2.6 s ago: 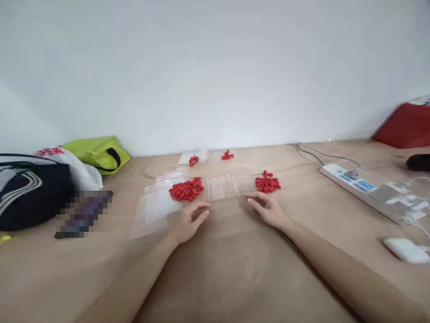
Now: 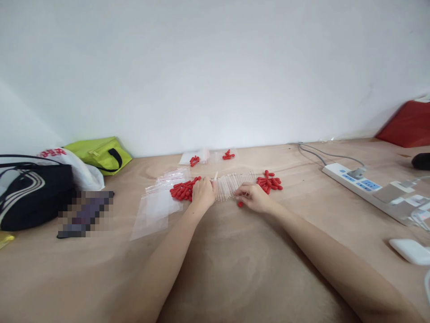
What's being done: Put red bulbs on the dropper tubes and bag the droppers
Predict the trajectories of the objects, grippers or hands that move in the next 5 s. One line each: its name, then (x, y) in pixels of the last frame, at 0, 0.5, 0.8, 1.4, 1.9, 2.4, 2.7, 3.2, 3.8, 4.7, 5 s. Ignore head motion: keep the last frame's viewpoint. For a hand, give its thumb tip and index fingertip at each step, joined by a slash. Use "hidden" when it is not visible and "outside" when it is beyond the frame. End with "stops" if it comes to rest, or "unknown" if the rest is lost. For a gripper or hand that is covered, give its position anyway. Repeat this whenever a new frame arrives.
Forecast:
red rubber bulb: (240, 204) (237, 200) (236, 197) (232, 200) (231, 201) (231, 205) (231, 206) (231, 207) (233, 205) stops
clear glass dropper tube: (216, 178) (212, 200) (214, 198) (220, 201) (220, 202) (221, 204) (221, 206) (222, 207) stops
left hand: (213, 182)/(210, 184) (210, 201)/(215, 202) (212, 202)/(217, 195) (215, 203)/(222, 201) (216, 205)/(224, 201) (217, 207)/(225, 204) (217, 208)/(225, 205) (214, 209)/(224, 206) (220, 207)/(227, 205) (219, 207)/(221, 209) (219, 207)/(221, 209)
right hand: (238, 198)/(235, 200) (241, 208)/(240, 211) (235, 202)/(237, 197) (230, 203)/(229, 203) (229, 205)/(225, 204) (230, 206)/(226, 205) (230, 208)/(227, 208) (230, 209)/(227, 209) (230, 210)/(227, 208) (232, 209)/(233, 209) (231, 210)/(232, 209)

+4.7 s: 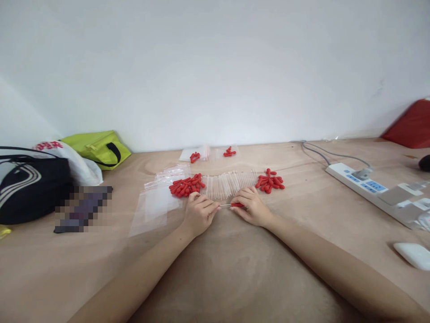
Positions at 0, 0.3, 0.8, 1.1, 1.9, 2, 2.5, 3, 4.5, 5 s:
red rubber bulb: (236, 205) (235, 206) (236, 205) (237, 197) (255, 170) (256, 171) (244, 177) stops
clear glass dropper tube: (224, 205) (224, 206) (224, 206) (224, 202) (258, 188) (257, 188) (252, 187) stops
left hand: (219, 206)/(220, 208) (219, 206)/(220, 208) (220, 206)/(220, 208) (219, 204)/(220, 205) (216, 203)/(218, 199) (216, 203)/(218, 200) (216, 187)/(211, 187) (224, 180)/(218, 184) (216, 201)/(219, 200) (218, 203)/(222, 201)
right hand: (232, 208)/(232, 207) (231, 208)/(232, 207) (231, 208)/(231, 207) (233, 203)/(233, 198) (252, 173)/(252, 169) (251, 173)/(253, 170) (258, 179)/(265, 178) (261, 180)/(262, 186) (236, 202)/(230, 200) (234, 204)/(229, 203)

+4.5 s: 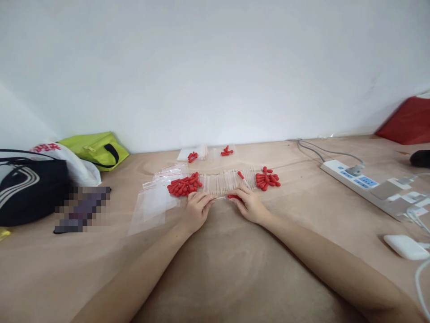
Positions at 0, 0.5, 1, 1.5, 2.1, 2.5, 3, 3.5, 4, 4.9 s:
red rubber bulb: (231, 196) (231, 199) (231, 203) (230, 204) (230, 205) (231, 200) (253, 161) (246, 174) stops
clear glass dropper tube: (219, 198) (221, 200) (223, 203) (222, 204) (222, 205) (222, 202) (257, 181) (252, 185) stops
left hand: (213, 199)/(217, 198) (215, 201)/(220, 200) (216, 203)/(221, 202) (217, 205)/(222, 205) (219, 206)/(226, 206) (220, 205)/(225, 203) (214, 199)/(217, 195) (213, 201)/(216, 198) (212, 199)/(212, 196) (225, 182)/(221, 183)
right hand: (232, 200)/(227, 198) (231, 202)/(226, 201) (232, 204)/(228, 203) (230, 207)/(228, 206) (229, 208)/(227, 208) (229, 205)/(227, 202) (252, 165)/(251, 158) (249, 172)/(251, 169) (258, 176)/(257, 176) (247, 170)/(243, 169)

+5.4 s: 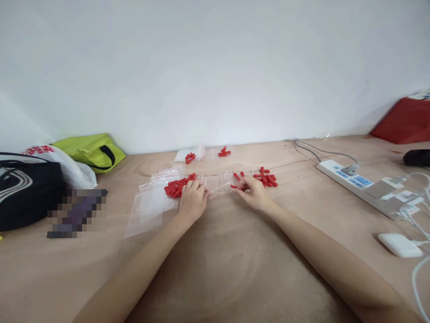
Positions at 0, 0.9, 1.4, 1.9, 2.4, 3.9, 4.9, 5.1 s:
red rubber bulb: (234, 187) (232, 202) (234, 203) (232, 206) (233, 209) (249, 167) (249, 174) (249, 174)
clear glass dropper tube: (216, 189) (220, 203) (223, 204) (223, 208) (223, 209) (253, 184) (254, 188) (254, 188)
left hand: (209, 192)/(207, 194) (216, 203)/(216, 206) (219, 205)/(219, 208) (219, 208)/(220, 212) (221, 208)/(221, 213) (210, 198)/(209, 196) (210, 185)/(202, 185) (207, 184)/(201, 185)
right hand: (235, 189)/(240, 190) (233, 203)/(229, 202) (233, 206)/(230, 204) (231, 210)/(228, 210) (229, 213)/(228, 211) (246, 171)/(246, 167) (253, 168)/(254, 167) (245, 174)/(247, 171)

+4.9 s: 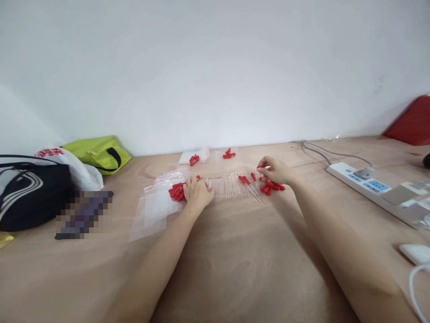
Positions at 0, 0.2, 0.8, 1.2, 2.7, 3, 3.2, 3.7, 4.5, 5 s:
red rubber bulb: (260, 167) (258, 170) (248, 186) (239, 202) (236, 210) (235, 212) (237, 212) (236, 212) (266, 166) (260, 176)
clear glass dropper tube: hidden hidden (217, 193) (221, 202) (225, 210) (226, 212) (227, 212) (226, 212) (265, 185) (261, 192)
left hand: (214, 187)/(207, 188) (211, 187)/(205, 187) (215, 194)/(214, 198) (216, 207)/(222, 206) (220, 213)/(227, 211) (219, 213)/(227, 213) (222, 213)/(228, 213) (223, 213)/(231, 213) (216, 203)/(216, 200) (213, 196)/(208, 192)
right hand: (259, 170)/(259, 169) (250, 177)/(253, 174) (248, 178)/(244, 179) (239, 204)/(231, 201) (235, 213)/(230, 212) (233, 217)/(232, 215) (232, 216)/(232, 214) (231, 216)/(230, 214) (261, 168)/(259, 161) (262, 185)/(265, 184)

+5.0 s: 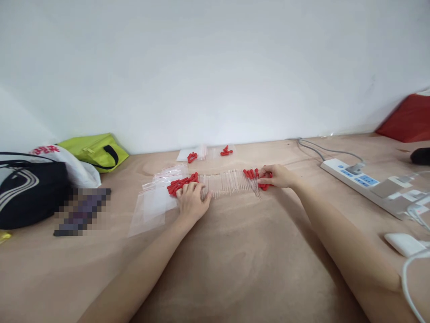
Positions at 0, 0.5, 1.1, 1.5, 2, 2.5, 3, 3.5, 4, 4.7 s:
red rubber bulb: hidden (263, 177) (252, 166) (232, 195) (231, 199) (232, 201) (233, 204) (232, 204) (234, 202) (231, 205)
clear glass dropper tube: hidden hidden (212, 173) (216, 195) (219, 199) (222, 201) (223, 203) stops
left hand: (211, 192)/(206, 189) (206, 182)/(202, 183) (209, 178)/(205, 179) (211, 199)/(214, 198) (212, 200)/(217, 200) (215, 203)/(223, 200) (214, 204)/(225, 203) (216, 205)/(227, 203) (218, 202)/(220, 204) (221, 205)/(222, 207)
right hand: (258, 181)/(261, 180) (261, 183)/(263, 186) (249, 171)/(251, 169) (233, 199)/(230, 197) (230, 205)/(227, 201) (230, 206)/(229, 205) (230, 208)/(229, 207) (230, 208)/(227, 207) (230, 204)/(228, 202) (228, 208)/(227, 207)

